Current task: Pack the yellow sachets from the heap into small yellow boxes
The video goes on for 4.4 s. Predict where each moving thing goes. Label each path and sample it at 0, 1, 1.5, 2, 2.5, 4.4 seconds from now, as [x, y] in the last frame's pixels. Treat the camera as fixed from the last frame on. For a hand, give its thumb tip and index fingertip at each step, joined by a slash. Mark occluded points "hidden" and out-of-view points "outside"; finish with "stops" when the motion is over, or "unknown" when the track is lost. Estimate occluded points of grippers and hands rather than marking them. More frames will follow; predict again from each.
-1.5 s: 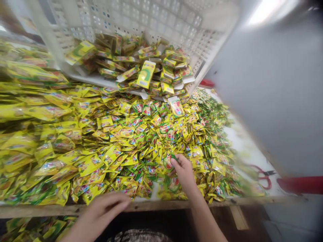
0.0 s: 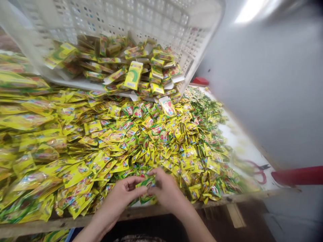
small yellow box: [168, 107] [161, 151] [148, 186] [145, 193] [147, 199] hidden
yellow-green sachets: [147, 184] [178, 166] [152, 178] [146, 188] hidden hidden
left hand: [147, 184]/[149, 182] [164, 149]/[161, 147] [147, 189]/[146, 185] [149, 196]/[151, 184] [144, 193]/[149, 191] [103, 125]/[101, 122]
right hand: [151, 192]/[149, 177] [176, 170]/[176, 166] [160, 179]/[154, 176] [154, 185]/[148, 184] [151, 194]/[152, 190] [147, 126]/[150, 121]

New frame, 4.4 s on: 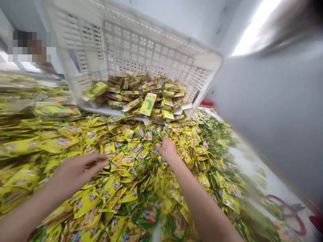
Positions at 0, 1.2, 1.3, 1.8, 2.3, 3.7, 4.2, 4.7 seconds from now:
small yellow box: [148, 104] [158, 217] [158, 219] [157, 228] [154, 230] [156, 228] hidden hidden
yellow-green sachets: [158, 146] [166, 198] [166, 200] [162, 210] hidden hidden hidden hidden
yellow-green sachets: hidden hidden hidden hidden hidden hidden [174, 154] [160, 146]
left hand: [122, 150]/[120, 146] [157, 218]/[160, 206] [158, 221]/[160, 210] [158, 227]/[159, 226] [158, 232]/[159, 212] [157, 239]/[169, 228] unknown
right hand: [158, 148]/[161, 143] [168, 198]/[165, 195] [168, 202]/[165, 201] [166, 213]/[162, 209] [155, 229]/[153, 230] [173, 175]/[173, 171] [173, 153]/[175, 150] [157, 150]/[162, 152]

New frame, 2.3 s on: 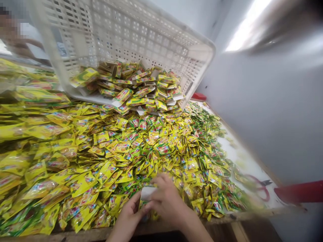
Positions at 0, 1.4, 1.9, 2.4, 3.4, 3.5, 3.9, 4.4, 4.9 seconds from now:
small yellow box: hidden hidden hidden hidden [145, 175] [145, 179] [149, 195] [150, 202] [149, 203]
yellow-green sachets: hidden hidden [166, 141] [153, 135] [155, 159] [156, 162] [152, 180] [151, 189] [150, 191]
left hand: [151, 203]/[152, 190] [150, 210]/[161, 200] unknown
right hand: [148, 202]/[147, 203] [165, 159]/[165, 156] [165, 140]/[167, 137] [150, 138]/[155, 140] [157, 161]/[157, 153] [159, 164]/[156, 157] [158, 182]/[156, 184] [157, 193]/[149, 186] [156, 186]/[154, 189]

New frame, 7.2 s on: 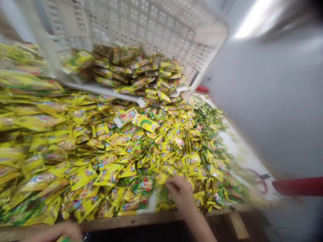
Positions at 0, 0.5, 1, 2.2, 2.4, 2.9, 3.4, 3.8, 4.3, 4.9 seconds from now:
small yellow box: [145, 122] [145, 122] [145, 122] [158, 168] [154, 193] [154, 186] [153, 195] [152, 193] [151, 200] [147, 199]
yellow-green sachets: hidden [142, 187] [143, 185] [172, 175] [169, 176] [169, 178] hidden hidden hidden hidden
right hand: [168, 184]/[165, 186] [150, 191]/[144, 181] [149, 187]/[153, 186] [177, 171]/[172, 168] [170, 172]/[168, 170] [168, 180]/[169, 174] [162, 194]/[160, 195] [156, 194]/[151, 198] [159, 202]/[162, 188] [153, 184]/[150, 185]

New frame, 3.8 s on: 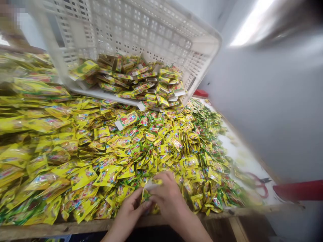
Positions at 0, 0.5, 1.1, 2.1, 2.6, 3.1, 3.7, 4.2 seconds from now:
small yellow box: [150, 195] [149, 201] [145, 201] [147, 203] [104, 231] hidden hidden hidden
yellow-green sachets: hidden hidden hidden hidden [141, 154] [145, 165] [155, 175] [157, 162]
left hand: [152, 200]/[153, 186] [145, 199]/[151, 191] [145, 187]/[147, 183] [144, 203]/[148, 192] [108, 215]/[111, 208] [126, 178]/[129, 170] [152, 170]/[152, 172] [153, 163]/[157, 162]
right hand: [154, 196]/[149, 199] [157, 203]/[160, 189] [151, 186]/[148, 187] [151, 198]/[148, 195] [145, 162]/[139, 155] [151, 162]/[150, 157] [165, 167]/[162, 171] [156, 168]/[156, 165]

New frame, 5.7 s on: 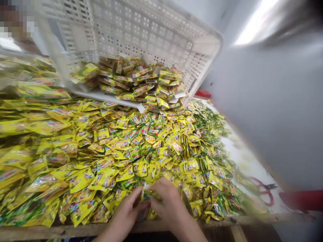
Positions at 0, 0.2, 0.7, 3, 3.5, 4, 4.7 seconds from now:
yellow-green sachets: hidden hidden hidden [130, 149] [134, 158] [148, 167] [144, 187]
right hand: [154, 197]/[146, 190] [155, 199]/[148, 199] [150, 196]/[146, 203] [130, 152]/[131, 152] [140, 172]/[132, 165] [153, 167]/[153, 160] [147, 192]/[142, 187]

